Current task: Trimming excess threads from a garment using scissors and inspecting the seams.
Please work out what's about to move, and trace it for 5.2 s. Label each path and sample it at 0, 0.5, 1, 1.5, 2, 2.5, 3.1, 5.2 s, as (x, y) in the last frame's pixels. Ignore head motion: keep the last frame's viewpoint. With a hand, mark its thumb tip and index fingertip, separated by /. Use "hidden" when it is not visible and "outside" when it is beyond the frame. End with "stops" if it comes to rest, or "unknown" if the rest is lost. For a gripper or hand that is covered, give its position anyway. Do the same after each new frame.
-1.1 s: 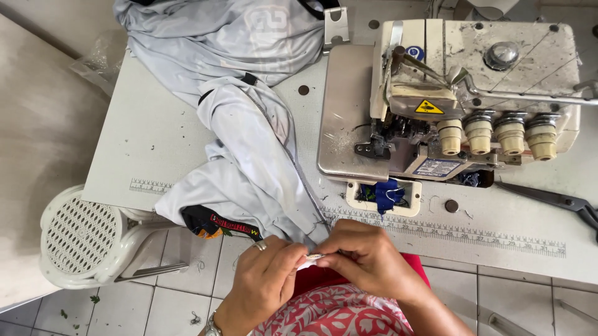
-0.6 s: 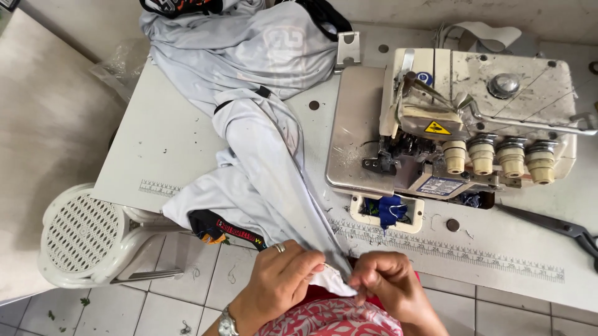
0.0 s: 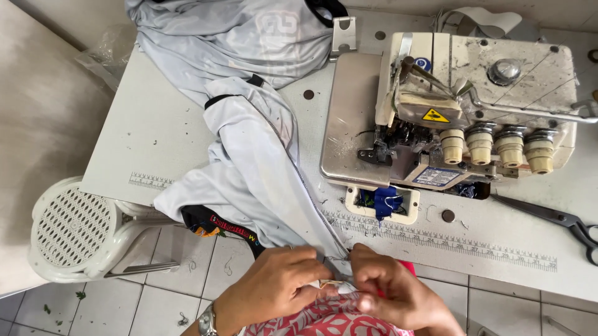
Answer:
light gray jersey with black and orange trim: (254, 168) (245, 160) (234, 156) (225, 155) (224, 156) (231, 136) (252, 139) (243, 148)
left hand: (334, 292)/(328, 279) (330, 244)/(326, 254) (323, 264)/(320, 246) (318, 235)/(326, 226) (297, 207)/(306, 208) (335, 217)/(342, 205) (241, 172)/(252, 173) (183, 177)/(201, 184)
right hand: (353, 305)/(362, 298) (362, 240)/(378, 246) (378, 241)/(370, 252) (403, 212)/(395, 197) (331, 233)/(329, 232) (436, 192)/(432, 184) (441, 265)/(444, 265) unknown

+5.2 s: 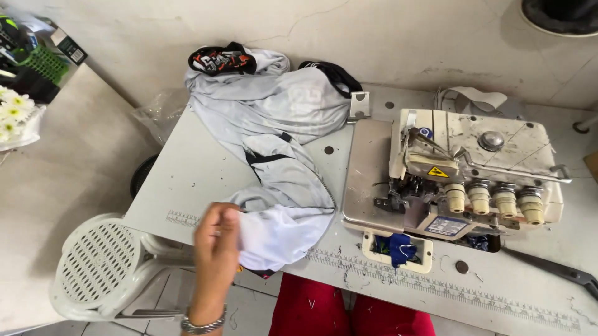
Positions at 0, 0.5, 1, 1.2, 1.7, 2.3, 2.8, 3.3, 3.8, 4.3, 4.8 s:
light gray jersey with black and orange trim: (280, 191) (282, 198) (279, 196) (282, 192) (286, 197) (292, 200) (285, 204) (292, 199) (286, 199) (288, 202) (283, 194)
left hand: (231, 213)/(242, 221) (325, 265)/(330, 275) (342, 280)/(332, 278) (341, 286)/(347, 276) (268, 249)/(278, 253) (305, 274)/(313, 276) (306, 291)/(314, 285) (327, 307)/(323, 302) (321, 302)/(325, 284) (311, 298)/(321, 293) (259, 282)/(261, 271)

